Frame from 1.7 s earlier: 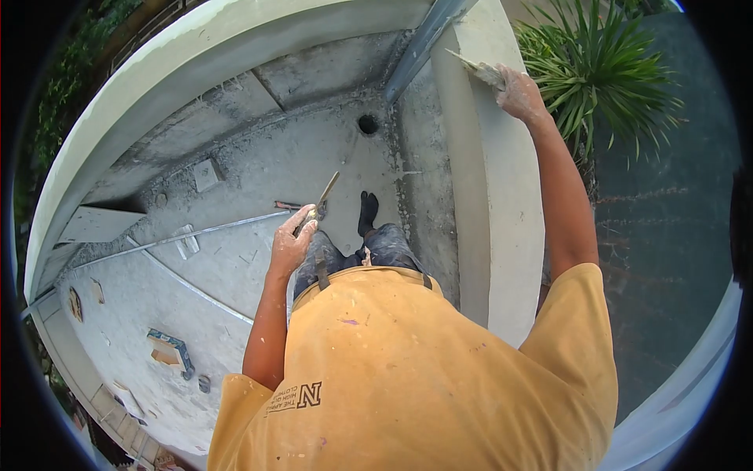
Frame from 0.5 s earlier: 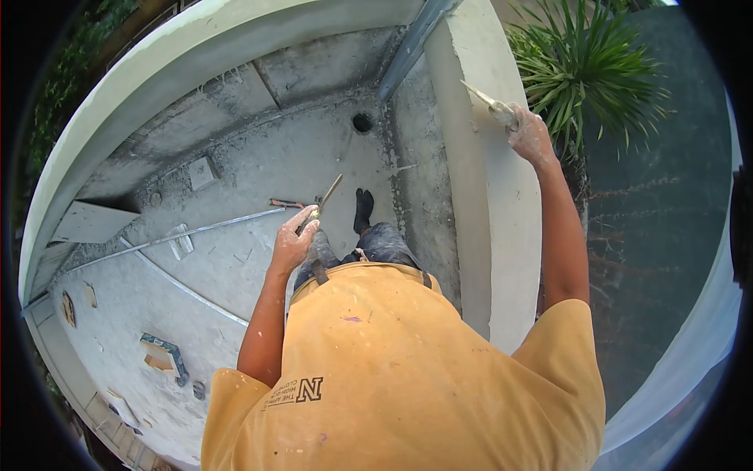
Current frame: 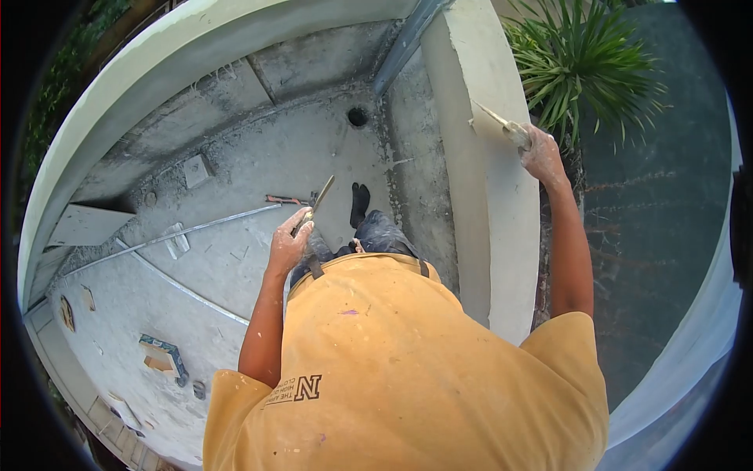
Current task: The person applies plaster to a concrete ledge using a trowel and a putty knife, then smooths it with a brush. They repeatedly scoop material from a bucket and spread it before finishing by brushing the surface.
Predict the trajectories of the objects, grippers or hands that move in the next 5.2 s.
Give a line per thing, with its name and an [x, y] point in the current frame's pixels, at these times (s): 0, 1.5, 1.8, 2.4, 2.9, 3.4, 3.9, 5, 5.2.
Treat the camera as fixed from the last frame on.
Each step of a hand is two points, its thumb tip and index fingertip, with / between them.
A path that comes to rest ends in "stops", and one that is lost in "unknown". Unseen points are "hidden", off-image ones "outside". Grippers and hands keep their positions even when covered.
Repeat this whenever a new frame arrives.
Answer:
flat green plastering trowel: [506, 126] [490, 126] [507, 210] [507, 162] [509, 186] [494, 222] [487, 272] [500, 214] [503, 186]
metal putty knife: [315, 203] [324, 225] [341, 218] [341, 213] [327, 220] [311, 239] [350, 228] [329, 166] [325, 167]
left hand: [310, 225]/[307, 211] [319, 246]/[317, 231] [333, 237]/[333, 222] [335, 235]/[334, 220] [322, 240]/[321, 224] [303, 260]/[304, 245] [341, 247]/[342, 235] [322, 181]/[323, 174] [316, 182]/[318, 176]
right hand: [521, 145]/[517, 130] [518, 145]/[506, 126] [524, 231]/[517, 214] [517, 187]/[518, 174] [521, 202]/[522, 189] [497, 249]/[498, 225] [488, 287]/[497, 274] [489, 231]/[500, 229] [492, 201]/[503, 202]

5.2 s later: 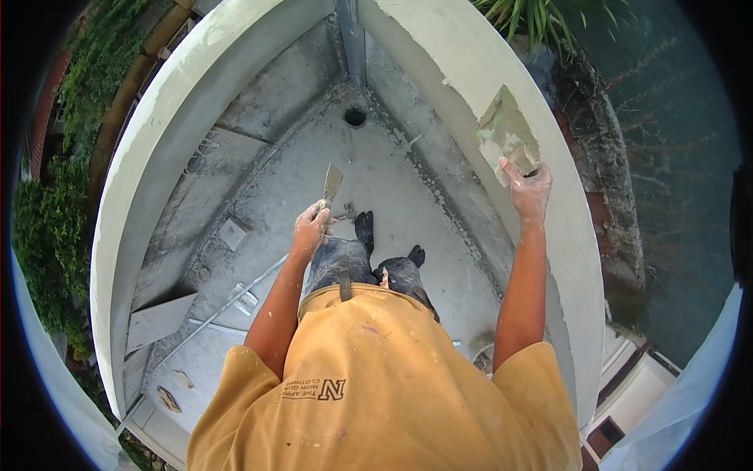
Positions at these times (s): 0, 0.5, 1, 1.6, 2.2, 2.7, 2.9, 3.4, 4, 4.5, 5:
flat green plastering trowel: [507, 137] [443, 42] outside [405, 167] [487, 279] [575, 251] [565, 156] [551, 117] [525, 174] [525, 188] [571, 273]
metal putty knife: [329, 192] [311, 197] [301, 198] [357, 162] [438, 260] [398, 282] [400, 266] [359, 247] [390, 270] [425, 292] [428, 297]
left hand: [327, 210]/[328, 202] [311, 215]/[312, 209] [303, 216]/[305, 210] [340, 171]/[358, 171] [417, 287]/[425, 264] [384, 301]/[389, 282] [388, 288]/[390, 268] [355, 271]/[353, 252] [388, 292]/[384, 273] [421, 312]/[417, 296] [426, 314]/[423, 299]
right hand: [501, 159]/[516, 152] [437, 63]/[455, 52] [376, 3]/outside [417, 188]/[424, 173] [510, 289]/[506, 269] [585, 266]/[589, 239] [569, 173]/[576, 145] [551, 138]/[556, 124] [553, 189]/[541, 175] [555, 204]/[543, 189] [585, 282]/[578, 270]

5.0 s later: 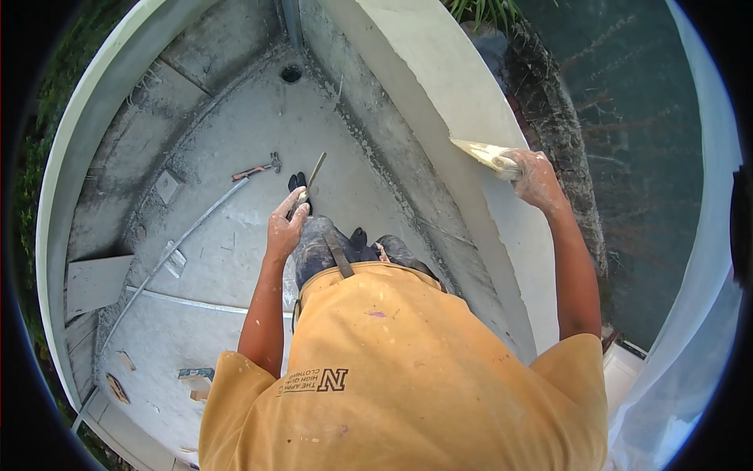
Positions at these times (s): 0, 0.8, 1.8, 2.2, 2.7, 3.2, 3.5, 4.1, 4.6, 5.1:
flat green plastering trowel: [489, 157] [536, 214] outside outside [403, 34] [393, 20] [392, 26] [441, 98] [489, 185] [515, 262]
metal putty knife: [308, 185] [349, 182] [218, 194] [225, 180] [251, 198] [267, 212] [248, 193] [281, 204] [338, 221] [384, 235]
left hand: [306, 206]/[304, 189] [340, 207]/[340, 193] [221, 207]/[223, 205] [226, 196]/[228, 193] [253, 216]/[254, 210] [269, 231]/[268, 224] [250, 212]/[252, 206] [281, 224]/[281, 216] [333, 242]/[333, 231] [375, 255]/[375, 244]
right hand: [513, 169]/[498, 150] [535, 234]/[544, 220] outside outside [388, 11]/[398, 4] outside [378, 8]/[389, 1] [427, 80]/[438, 56] [480, 176]/[486, 149] [516, 261]/[519, 243]

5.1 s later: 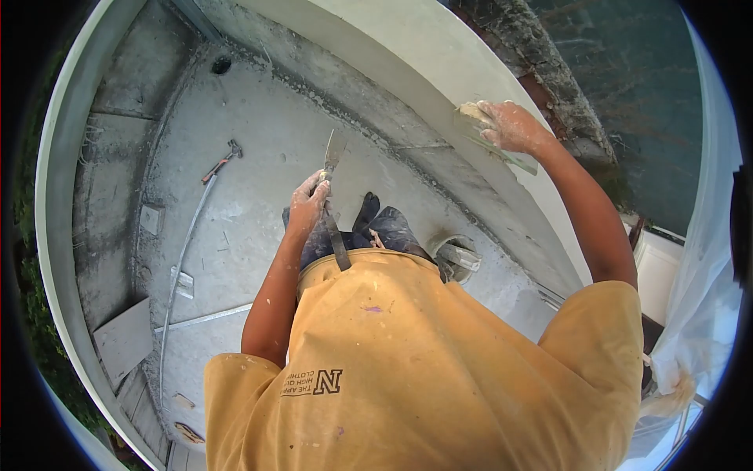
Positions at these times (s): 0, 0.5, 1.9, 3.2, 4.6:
flat green plastering trowel: [488, 135] [537, 201] [459, 249] [492, 106] [480, 36]
metal putty knife: [331, 160] [399, 183] [388, 216] [313, 148] [264, 144]
left hand: [327, 183]/[327, 173] [395, 202]/[393, 191] [359, 241]/[371, 215] [303, 177]/[307, 159] [257, 177]/[262, 160]
right hand: [488, 133]/[484, 113] [545, 216]/[544, 194] [489, 270]/[485, 245] [508, 120]/[517, 99] [483, 60]/[491, 45]

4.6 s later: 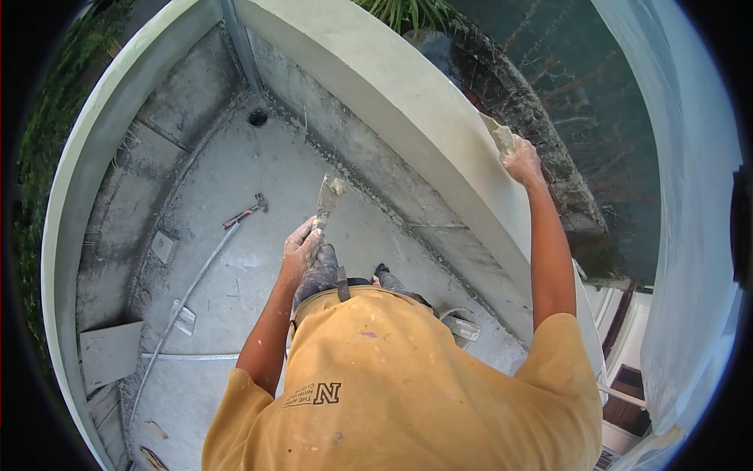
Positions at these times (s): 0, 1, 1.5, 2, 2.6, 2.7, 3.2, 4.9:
flat green plastering trowel: [499, 135] [400, 42] [396, 68] [437, 240] [544, 217] [517, 179] [496, 149] hidden
metal putty knife: [327, 205] [272, 187] [281, 150] [385, 162] [362, 214] [343, 212] [262, 188] hidden
left hand: [319, 232]/[321, 218] [270, 213]/[274, 201] [267, 176]/[280, 171] [361, 172]/[371, 176] [346, 231]/[353, 228] [327, 230]/[336, 229] [251, 206]/[262, 205] unknown
right hand: [500, 156]/[506, 143] [400, 50]/[404, 41] [397, 95]/[401, 76] [449, 271]/[455, 249] [537, 216]/[545, 209] [512, 188]/[519, 181] [492, 148]/[501, 144] unknown

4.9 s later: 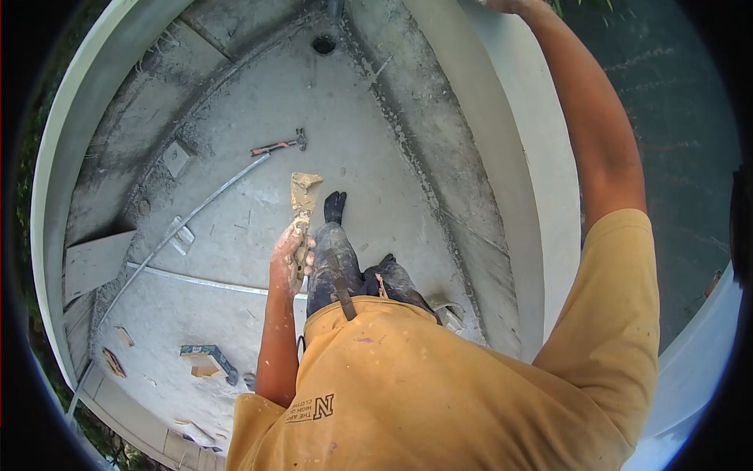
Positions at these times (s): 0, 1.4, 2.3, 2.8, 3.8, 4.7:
flat green plastering trowel: hidden [531, 302] [510, 212] [431, 35] outside outside
metal putty knife: hidden [354, 125] [375, 62] outside outside outside

